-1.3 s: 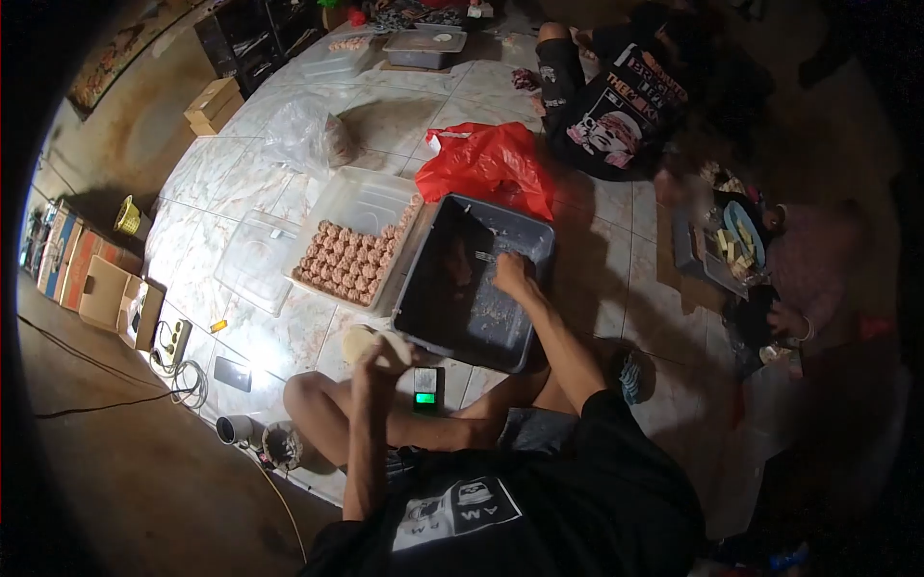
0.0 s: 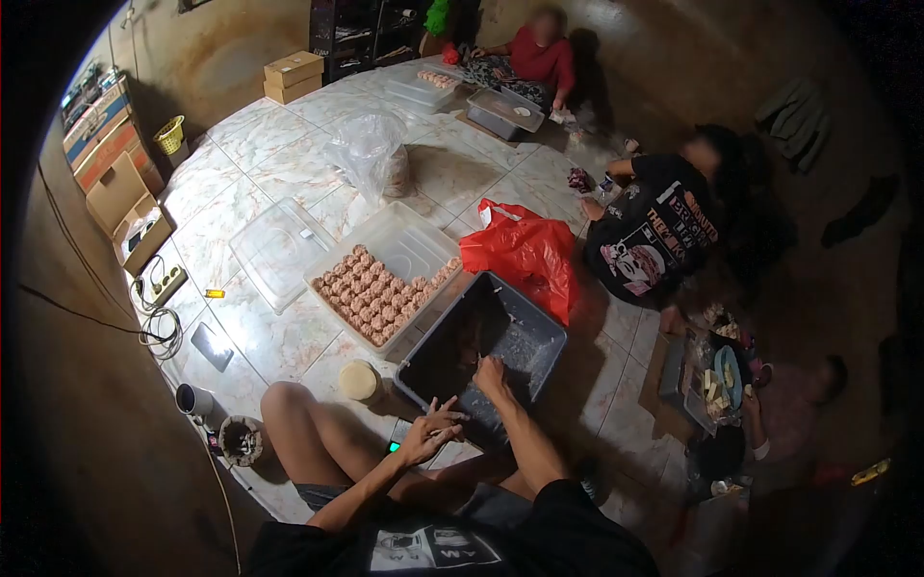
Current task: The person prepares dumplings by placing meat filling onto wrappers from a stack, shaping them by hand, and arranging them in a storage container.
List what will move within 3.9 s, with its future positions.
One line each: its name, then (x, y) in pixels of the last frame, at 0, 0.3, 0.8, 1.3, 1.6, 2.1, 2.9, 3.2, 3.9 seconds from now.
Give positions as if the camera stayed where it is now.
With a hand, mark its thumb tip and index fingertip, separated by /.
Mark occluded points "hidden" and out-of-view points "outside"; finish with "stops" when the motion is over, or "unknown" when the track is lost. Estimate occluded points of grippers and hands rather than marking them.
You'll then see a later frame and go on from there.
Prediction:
round dumpling wrapper: (440, 427) (442, 443) (408, 419) (402, 394) (404, 395) (387, 389) (405, 396) (400, 397) (407, 413)
blue-handled fork: (481, 364) (480, 367) (479, 383) (495, 366) (463, 385) (443, 385) (475, 386) (478, 398) (478, 398)
scoop of meat filling: hidden hidden (467, 374) (476, 368) (453, 373) (425, 368) (410, 387) (399, 390) (408, 407)
small green and white packet: hidden hidden hidden hidden hidden hidden (519, 151) (519, 151) (443, 261)
left hand: (456, 428)/(461, 436) (448, 447)/(457, 452) (408, 412)/(419, 413) (398, 386)/(409, 380) (399, 388)/(407, 383) (372, 373)/(387, 371) (391, 374)/(406, 374) (386, 374)/(414, 378) (394, 392)/(417, 396)
right hand: (477, 372)/(480, 367) (474, 376)/(477, 373) (478, 392)/(477, 391) (496, 373)/(495, 374) (461, 389)/(461, 389) (446, 391)/(444, 397) (474, 389)/(476, 386) (494, 278)/(522, 262) (455, 257)/(456, 266)

